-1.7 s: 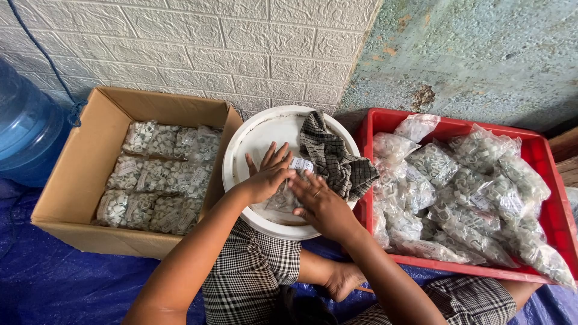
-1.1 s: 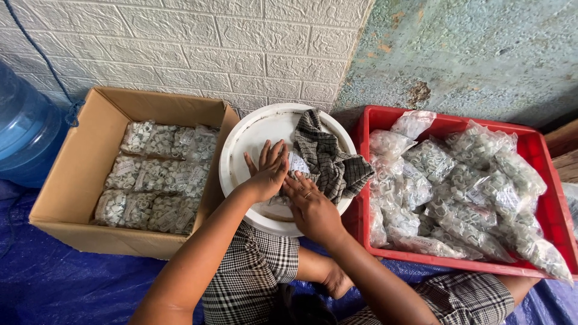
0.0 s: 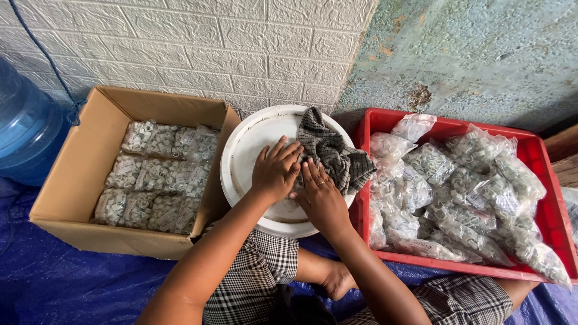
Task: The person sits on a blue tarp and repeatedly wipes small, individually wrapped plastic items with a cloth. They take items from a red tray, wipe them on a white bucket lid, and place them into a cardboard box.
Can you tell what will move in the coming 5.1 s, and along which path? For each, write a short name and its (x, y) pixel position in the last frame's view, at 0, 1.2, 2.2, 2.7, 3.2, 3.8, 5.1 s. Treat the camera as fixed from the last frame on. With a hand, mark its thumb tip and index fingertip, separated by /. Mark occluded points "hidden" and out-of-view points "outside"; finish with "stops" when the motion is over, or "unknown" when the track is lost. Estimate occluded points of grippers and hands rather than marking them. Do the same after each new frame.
left hand: (301, 163)/(304, 149) (289, 163)/(296, 148) (288, 163)/(294, 144) (290, 167)/(292, 141) (291, 168)/(288, 143) (290, 167)/(288, 145) (286, 166)/(275, 146)
right hand: (290, 195)/(305, 164) (282, 226)/(294, 183) (270, 223)/(296, 174) (273, 221)/(299, 174) (282, 203)/(295, 161) (280, 214)/(299, 174) (287, 187)/(307, 156)

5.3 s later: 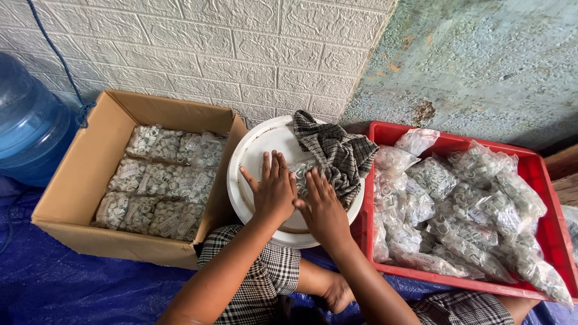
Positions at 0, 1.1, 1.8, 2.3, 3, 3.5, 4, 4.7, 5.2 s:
left hand: (293, 175)/(280, 155) (293, 180)/(295, 163) (291, 180)/(295, 160) (290, 179)/(296, 160) (291, 176)/(294, 156) (292, 171)/(292, 151) (291, 173)/(290, 152) (307, 176)/(303, 154) (312, 183)/(301, 154)
right hand: (294, 202)/(308, 174) (297, 229)/(297, 204) (287, 237)/(299, 193) (287, 228)/(302, 186) (290, 226)/(299, 185) (296, 188)/(305, 160) (294, 214)/(302, 178) (302, 233)/(304, 199) (296, 225)/(303, 187)

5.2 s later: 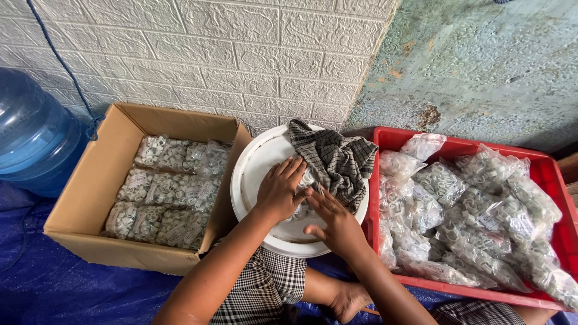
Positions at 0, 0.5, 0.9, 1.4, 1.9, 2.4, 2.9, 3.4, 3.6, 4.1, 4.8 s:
left hand: (315, 192)/(304, 163) (314, 189)/(301, 162) (315, 189)/(300, 161) (317, 186)/(289, 161) (310, 184)/(312, 174) (302, 181)/(305, 167) (306, 180)/(307, 169) (316, 212)/(309, 168) (316, 217)/(311, 160) (314, 211)/(305, 151) (317, 212)/(296, 164)
right hand: (300, 234)/(306, 196) (294, 211)/(301, 177) (301, 230)/(309, 197) (321, 219)/(321, 201) (319, 210)/(310, 200) (282, 223)/(300, 190) (275, 251)/(290, 207) (299, 232)/(306, 198) (314, 204)/(310, 179) (315, 214)/(316, 190) (300, 201)/(302, 169)

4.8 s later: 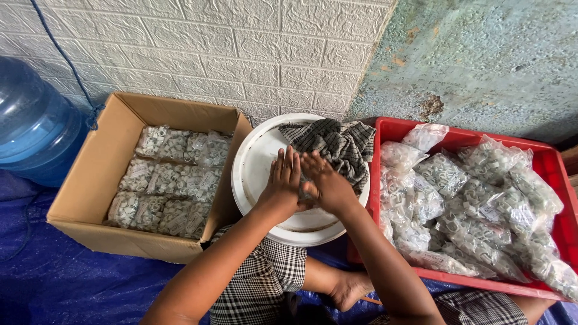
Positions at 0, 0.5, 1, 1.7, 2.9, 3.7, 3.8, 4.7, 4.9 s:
dark checkered cloth: (338, 147) (338, 147) (341, 155) (335, 152) (337, 152) (343, 156) (344, 158) (340, 159) (337, 161)
left hand: (316, 203)/(296, 155) (315, 206)/(304, 157) (299, 211)/(302, 154) (311, 201)/(291, 165) (307, 206)/(297, 164) (315, 195)/(291, 163) (314, 194)/(289, 161) (316, 205)/(285, 163) (311, 212)/(287, 164)
right hand: (299, 191)/(301, 160) (296, 178)/(302, 169) (303, 208)/(308, 170) (294, 187)/(296, 156) (302, 190)/(305, 151) (304, 176)/(304, 155) (305, 189)/(303, 162) (305, 210)/(302, 167) (292, 200)/(284, 161)

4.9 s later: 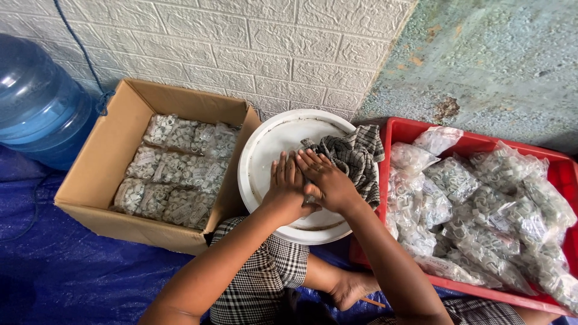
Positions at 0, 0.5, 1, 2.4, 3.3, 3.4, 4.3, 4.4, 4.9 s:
clear plastic bag of white clips: (306, 181) (309, 187) (307, 187) (307, 191) (303, 188) (302, 188) (273, 162) (268, 161) (265, 155)
dark checkered cloth: (350, 158) (360, 160) (355, 154) (365, 150) (355, 146) stops
left hand: (320, 209)/(298, 160) (309, 215)/(308, 156) (307, 215)/(306, 154) (297, 221)/(309, 156) (290, 214)/(305, 160) (291, 213)/(304, 160) (263, 187)/(278, 133) (258, 185)/(274, 132) (252, 173)/(276, 128)
right hand: (301, 196)/(295, 156) (318, 199)/(317, 157) (313, 206)/(313, 161) (317, 171)/(340, 125) (305, 222)/(311, 158) (305, 220)/(312, 158) (279, 190)/(287, 132) (276, 188)/(284, 130) (266, 178)/(281, 129)

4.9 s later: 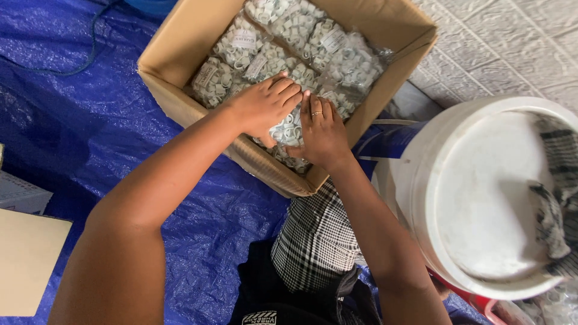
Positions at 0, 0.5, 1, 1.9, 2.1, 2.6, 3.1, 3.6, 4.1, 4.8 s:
clear plastic bag of white clips: (287, 125) (270, 130) (276, 139) (285, 155) (266, 159) (235, 187) stops
left hand: (271, 144)/(299, 92) (244, 145)/(281, 98) (257, 155)/(287, 110) (261, 163)/(294, 129) (245, 170)/(279, 134) (264, 206)/(281, 157) (336, 201)/(344, 158) (329, 206)/(338, 166) (327, 198)/(341, 158) (339, 191)/(360, 150)
right hand: (286, 149)/(305, 94) (265, 151)/(287, 98) (268, 160)/(292, 113) (276, 179)/(297, 133) (253, 174)/(280, 136) (256, 220)/(275, 164) (328, 215)/(342, 162) (323, 217)/(341, 171) (325, 213)/(348, 164) (338, 205)/(364, 156)

